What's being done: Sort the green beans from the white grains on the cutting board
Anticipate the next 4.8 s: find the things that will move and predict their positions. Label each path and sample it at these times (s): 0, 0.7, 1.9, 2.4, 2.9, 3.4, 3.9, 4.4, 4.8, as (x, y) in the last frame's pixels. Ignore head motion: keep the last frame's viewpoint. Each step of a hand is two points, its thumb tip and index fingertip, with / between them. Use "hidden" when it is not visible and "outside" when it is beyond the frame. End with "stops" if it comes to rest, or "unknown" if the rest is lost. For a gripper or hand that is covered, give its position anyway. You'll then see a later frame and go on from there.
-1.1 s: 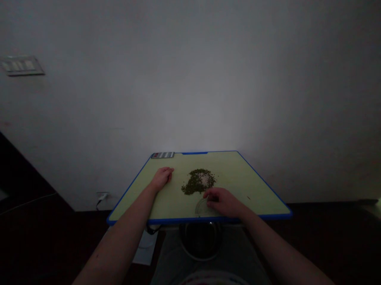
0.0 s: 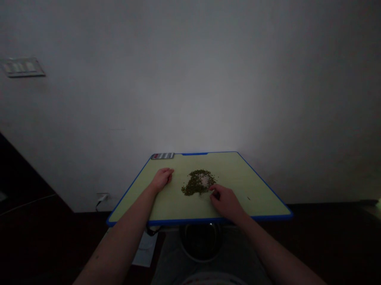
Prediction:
clear plastic semicircular scraper: (205, 192) (217, 189) (213, 191) (215, 190) (212, 190) (204, 197) (213, 199) (210, 203) (211, 208)
right hand: (213, 196)/(209, 191) (222, 190)/(220, 186) (220, 192)/(216, 188) (220, 190)/(217, 186) (216, 191)/(212, 187) (213, 196)/(208, 190) (221, 198)/(217, 194) (219, 202)/(214, 197) (220, 205)/(214, 201)

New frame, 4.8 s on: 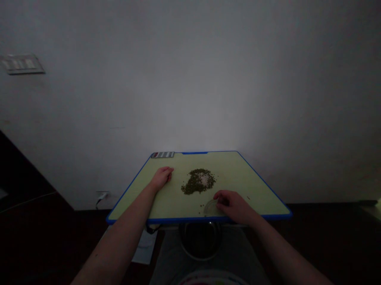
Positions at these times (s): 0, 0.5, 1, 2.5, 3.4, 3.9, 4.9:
clear plastic semicircular scraper: (211, 207) (207, 202) (204, 207) (208, 206) (204, 198) (206, 208) (226, 186)
right hand: (220, 205)/(215, 200) (216, 202)/(211, 197) (213, 206)/(207, 201) (216, 205)/(211, 200) (212, 197)/(208, 192) (214, 206)/(209, 201) (231, 183)/(229, 179)

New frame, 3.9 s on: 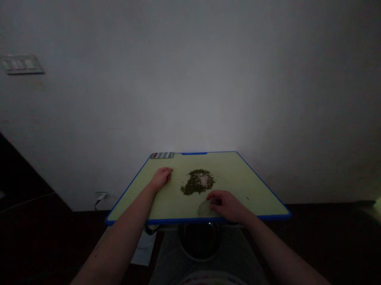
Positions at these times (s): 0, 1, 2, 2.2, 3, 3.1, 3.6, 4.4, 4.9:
clear plastic semicircular scraper: (205, 208) (224, 187) (225, 175) (222, 176) (225, 185) (224, 184) (224, 186) (221, 188) (219, 189)
right hand: (213, 206)/(207, 202) (229, 184)/(228, 180) (231, 174)/(229, 170) (228, 175)/(225, 172) (228, 182)/(226, 178) (228, 182)/(226, 179) (227, 183)/(225, 180) (227, 187)/(224, 183) (225, 189)/(222, 185)

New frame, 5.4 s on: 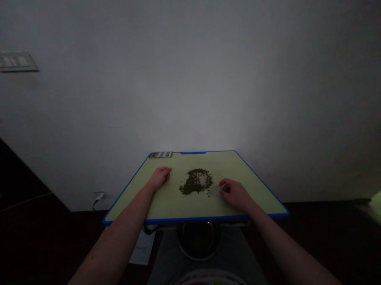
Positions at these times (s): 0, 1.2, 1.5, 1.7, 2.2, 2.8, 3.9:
clear plastic semicircular scraper: (217, 191) (216, 188) (218, 189) (220, 191) (218, 189) (215, 189) (224, 187)
right hand: (223, 191)/(220, 187) (223, 188)/(219, 184) (225, 190)/(222, 186) (226, 192)/(222, 188) (223, 190)/(221, 185) (221, 190)/(218, 186) (229, 187)/(227, 183)

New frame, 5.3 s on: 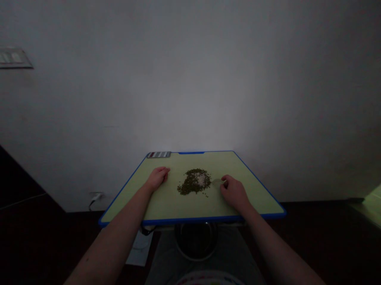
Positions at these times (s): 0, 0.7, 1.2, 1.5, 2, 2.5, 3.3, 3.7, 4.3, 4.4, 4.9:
clear plastic semicircular scraper: (218, 184) (220, 183) (221, 185) (215, 188) (204, 194) (209, 198) (212, 190) (204, 192) (226, 189) (226, 190) (220, 187)
right hand: (224, 185)/(221, 181) (225, 183)/(223, 179) (225, 185)/(223, 181) (221, 189)/(217, 185) (212, 191)/(207, 187) (217, 196)/(212, 191) (218, 190)/(215, 185) (211, 193)/(207, 188) (230, 188)/(228, 183) (230, 188)/(228, 184) (225, 187)/(223, 183)

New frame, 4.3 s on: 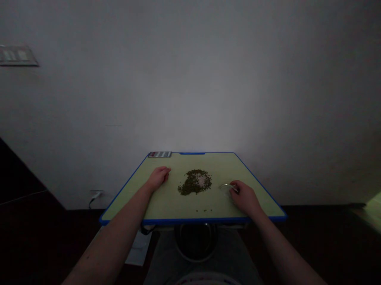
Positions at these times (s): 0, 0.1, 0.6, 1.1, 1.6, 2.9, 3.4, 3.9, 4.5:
clear plastic semicircular scraper: (227, 190) (227, 192) (222, 188) (222, 187) (220, 188) (223, 181) (219, 197) (211, 210) (213, 207)
right hand: (232, 189)/(230, 185) (232, 190)/(230, 185) (227, 189)/(224, 184) (227, 187)/(225, 182) (226, 188)/(224, 183) (229, 181)/(225, 177) (226, 197)/(223, 193) (220, 209)/(216, 204) (223, 206)/(218, 201)

